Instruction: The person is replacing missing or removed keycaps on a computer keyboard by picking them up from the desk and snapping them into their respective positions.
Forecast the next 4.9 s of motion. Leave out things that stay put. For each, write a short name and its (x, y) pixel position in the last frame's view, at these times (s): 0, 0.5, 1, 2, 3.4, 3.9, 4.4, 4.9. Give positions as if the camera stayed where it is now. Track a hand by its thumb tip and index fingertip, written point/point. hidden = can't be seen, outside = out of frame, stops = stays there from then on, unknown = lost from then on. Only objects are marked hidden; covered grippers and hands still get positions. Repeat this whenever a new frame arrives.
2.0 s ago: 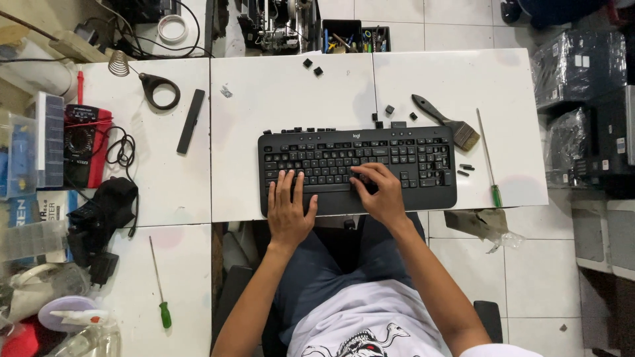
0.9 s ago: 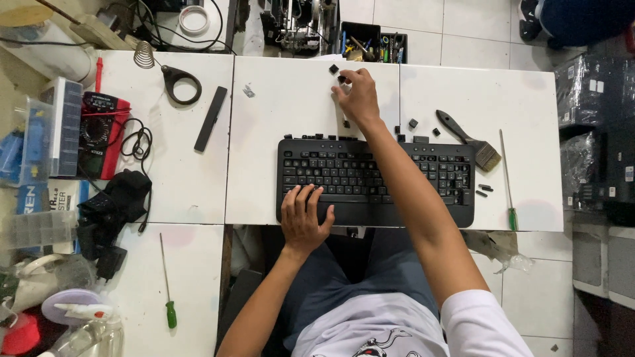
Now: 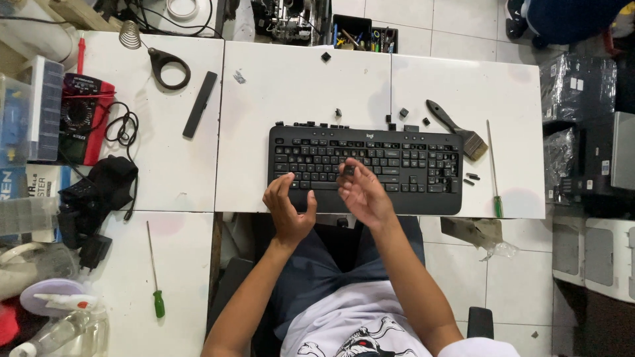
black square keycap: (348, 171) (336, 196) (328, 201) hidden hidden hidden hidden hidden
left hand: (311, 194)/(294, 175) (312, 197)/(301, 181) (328, 204)/(325, 192) (334, 217)/(332, 212) (328, 199)/(330, 197) stops
right hand: (355, 171)/(347, 159) (342, 194)/(335, 184) (331, 196)/(327, 191) (331, 224)/(328, 212) (350, 180)/(349, 169) (352, 180)/(351, 169) (362, 154)/(359, 148) (361, 155)/(359, 152)

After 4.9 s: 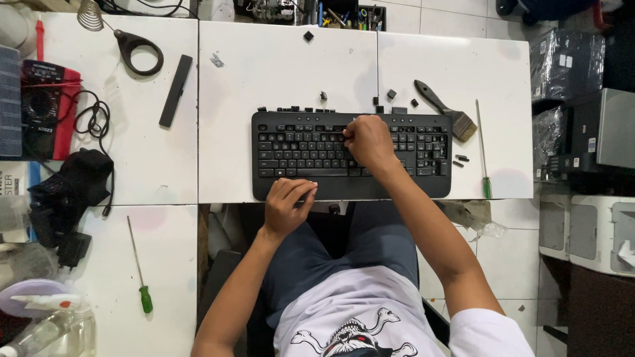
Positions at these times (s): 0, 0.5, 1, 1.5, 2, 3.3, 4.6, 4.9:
black keycap: hidden hidden hidden hidden hidden hidden (300, 124) (314, 172)
left hand: (315, 188)/(317, 185) (309, 186)/(310, 184) (310, 186)/(311, 183) (310, 185)/(311, 183) (310, 185)/(311, 182) (300, 183)/(287, 162) (305, 189)/(286, 168) (303, 193)/(302, 176)
right hand: (350, 139)/(347, 136) (353, 139)/(349, 135) (349, 139)/(349, 136) (354, 140)/(348, 141) (354, 143)/(348, 135) (322, 99)/(314, 92) (302, 132)/(299, 114) (315, 181)/(317, 162)

